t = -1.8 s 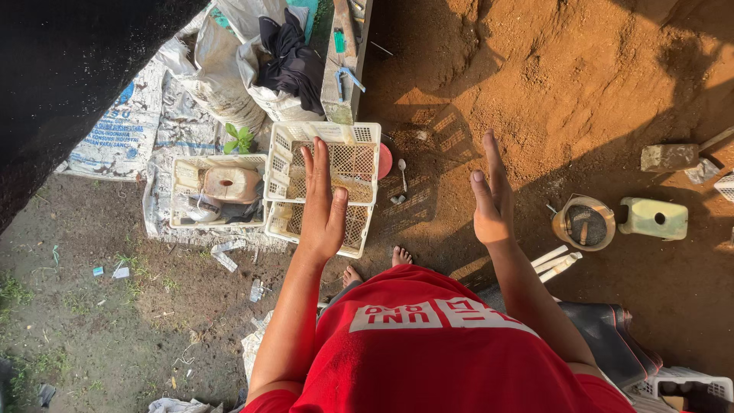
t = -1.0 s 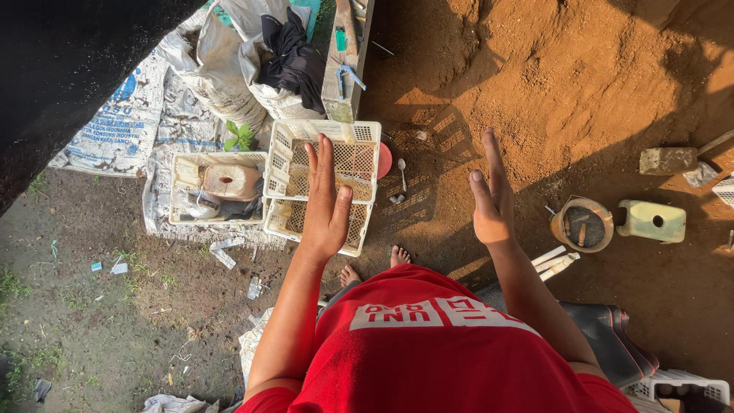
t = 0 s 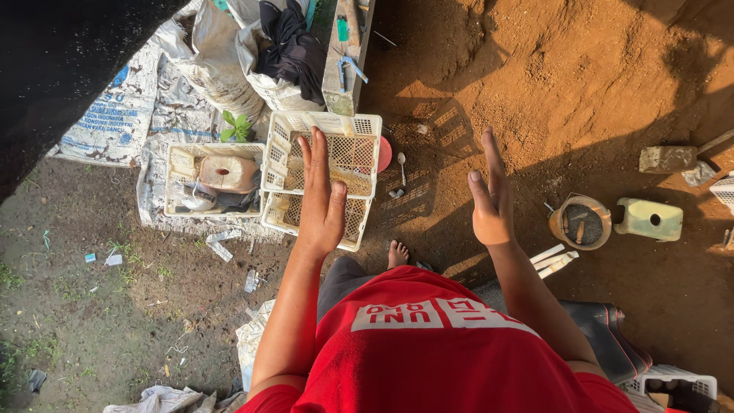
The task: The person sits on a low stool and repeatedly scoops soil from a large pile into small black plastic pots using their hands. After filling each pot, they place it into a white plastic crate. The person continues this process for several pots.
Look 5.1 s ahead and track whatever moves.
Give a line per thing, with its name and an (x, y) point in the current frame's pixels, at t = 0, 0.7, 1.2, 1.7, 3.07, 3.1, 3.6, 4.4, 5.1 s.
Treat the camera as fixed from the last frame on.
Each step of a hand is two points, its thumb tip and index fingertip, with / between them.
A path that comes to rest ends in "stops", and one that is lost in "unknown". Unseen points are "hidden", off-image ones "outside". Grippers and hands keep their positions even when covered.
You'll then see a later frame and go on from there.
white plastic crate with handwriting: (322, 154) (322, 154) (322, 154) (459, 45) (430, 91) (429, 91) (414, 75) (387, 55) outside
left hand: (344, 181)/(318, 133) (368, 91)/(363, 60) (397, 61)/(389, 54) (379, 62)/(370, 52) (349, 66)/(350, 74) (349, 64)/(349, 73) (366, 28)/(369, 35) (388, 9)/(389, 21) outside
right hand: (475, 174)/(490, 134) (488, 129)/(510, 108) (481, 111)/(487, 110) (471, 116)/(489, 111) (486, 145)/(504, 141) (486, 143)/(504, 139) (491, 138)/(507, 133) (522, 128)/(540, 122) outside

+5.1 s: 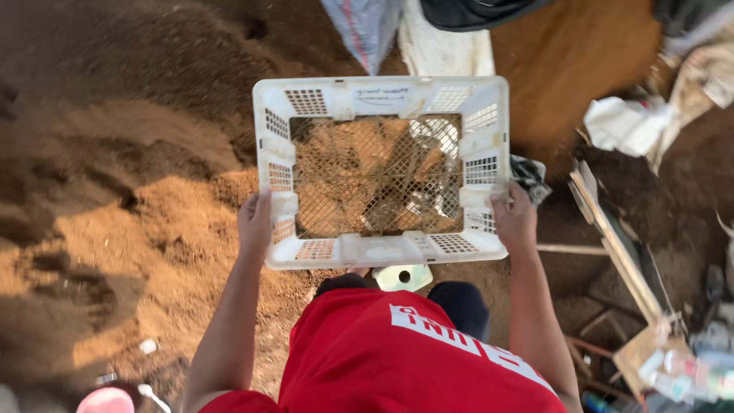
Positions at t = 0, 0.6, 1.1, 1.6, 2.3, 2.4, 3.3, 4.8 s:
white plastic crate with handwriting: (381, 172) (293, 235) (255, 265) (228, 292) (270, 333) (269, 344) (304, 378) (284, 360)
tan bucket with tools: (508, 308) (508, 308) (508, 308) (508, 308) (348, 399) outside outside hidden
dirty brown brick: (382, 260) (382, 260) (382, 260) (382, 260) (382, 260) (382, 260) (382, 260) (417, 231)
left hand: (266, 193)/(276, 197) (225, 348)/(229, 366) (240, 383)/(248, 401) outside outside outside (302, 357)/(297, 360) (376, 215)/(377, 214)
right hand: (493, 195)/(503, 182) (392, 151)/(380, 126) (287, 170)/(275, 158) (259, 219)/(253, 210) (290, 266)/(281, 261) (288, 272)/(278, 268) (290, 312)/(279, 309) (420, 253)/(392, 224)

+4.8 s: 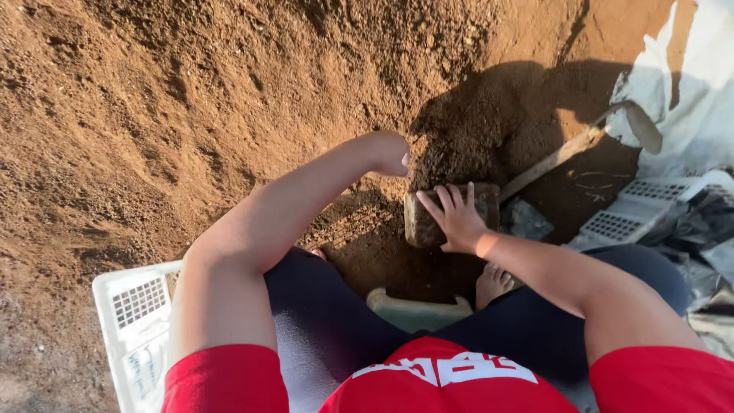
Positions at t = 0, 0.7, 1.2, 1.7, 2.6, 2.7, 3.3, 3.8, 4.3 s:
pale green plastic stool: (419, 312) (419, 312) (415, 346) (426, 341) stops
dirty brown brick: (451, 215) (412, 206) stops
small black plastic bag pot: (525, 220) (525, 220) (525, 220) (525, 220) (525, 184) (480, 160) (425, 121) (424, 117) (406, 129)
left hand: (404, 170)/(402, 165) (375, 221)/(376, 215) (389, 259)/(387, 255) (410, 200)/(410, 199) (436, 181)/(435, 163) (454, 166)/(454, 151) (405, 119)/(414, 112) (415, 123)/(387, 114) (393, 135)/(376, 145)
right hand: (441, 252)/(420, 191) (398, 277)/(399, 260) (405, 366)/(386, 350) (413, 213)/(415, 216) (537, 175)/(538, 179) (499, 147)/(505, 151) (446, 115)/(444, 115) (437, 126)/(456, 125) (417, 136)/(438, 133)

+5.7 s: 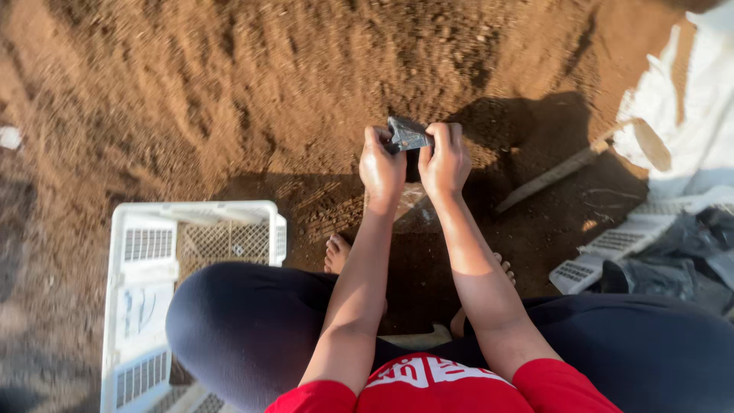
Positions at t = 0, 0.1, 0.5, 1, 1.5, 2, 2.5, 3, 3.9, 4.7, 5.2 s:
small black plastic bag pot: (408, 140) (426, 160) (573, 237) (579, 220) stops
small black plastic bag pot: hidden hidden hidden outside (560, 121) (429, 128) (438, 129) (443, 128) (441, 122) (422, 133) (439, 156)
left hand: (397, 148)/(387, 141) (412, 160)/(399, 147) (573, 251)/(570, 211) (732, 308)/outside (568, 132)/(538, 136) (417, 141)/(414, 154) (423, 136)/(411, 140) (425, 140)/(415, 139) (422, 132)/(391, 124) (407, 140)/(398, 152) (430, 147)/(427, 137)
right hand: (427, 139)/(433, 131) (443, 146)/(449, 136) (648, 188)/(658, 191) outside (583, 121)/(625, 90) (440, 130)/(457, 118) (441, 125)/(461, 120) (450, 123)/(469, 131) (437, 136)/(448, 123) (438, 133)/(450, 146) (494, 130)/(500, 126)

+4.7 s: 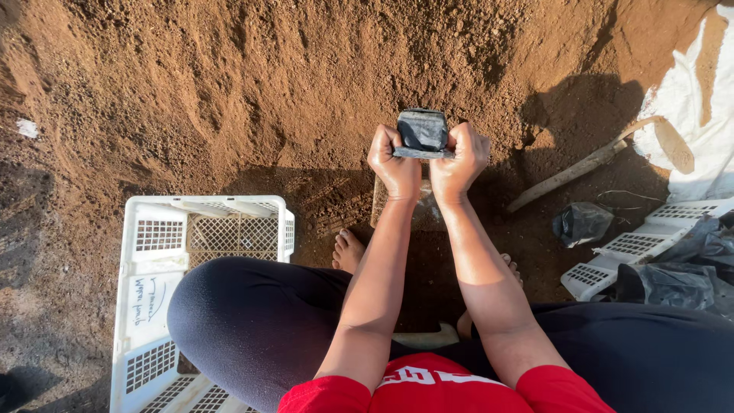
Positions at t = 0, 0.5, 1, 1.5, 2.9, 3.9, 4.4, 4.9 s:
small black plastic bag pot: (422, 133) (442, 156) (427, 149) (431, 155) (438, 152) (429, 143) (433, 131) (429, 133)
left hand: (407, 139)/(397, 151) (433, 147)/(431, 136) (411, 149)/(425, 134) (424, 145)/(436, 134) (426, 158)/(435, 135) (393, 138)/(418, 134) (371, 127)/(418, 106) (371, 123)/(430, 121)
right hand: (439, 133)/(451, 147) (501, 130)/(507, 125) (503, 120)/(480, 120) (477, 98)/(457, 107) (488, 89)/(472, 94) (422, 126)/(435, 133) (431, 134)/(433, 126) (433, 142)/(431, 131)

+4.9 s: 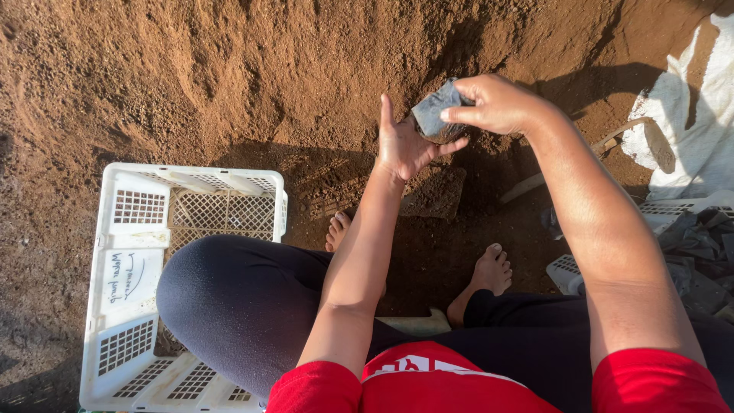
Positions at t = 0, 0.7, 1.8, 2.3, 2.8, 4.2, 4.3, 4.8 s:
small black plastic bag pot: (439, 110) (451, 105) (444, 150) (473, 142) (455, 170) (446, 163) (451, 162) (453, 163)
left hand: (381, 98)/(438, 101) (379, 93)/(429, 82) (410, 209)/(419, 150) (426, 223)/(430, 162) (416, 166)/(400, 133) (436, 148)/(437, 146) (438, 150)/(438, 145) (444, 153)/(423, 151)
right hand: (443, 119)/(441, 110) (448, 112)/(453, 91) (450, 152)/(468, 153) (476, 144)/(500, 151) (434, 189)/(444, 177) (501, 92)/(486, 94) (496, 95)/(484, 104) (475, 153)/(469, 139)

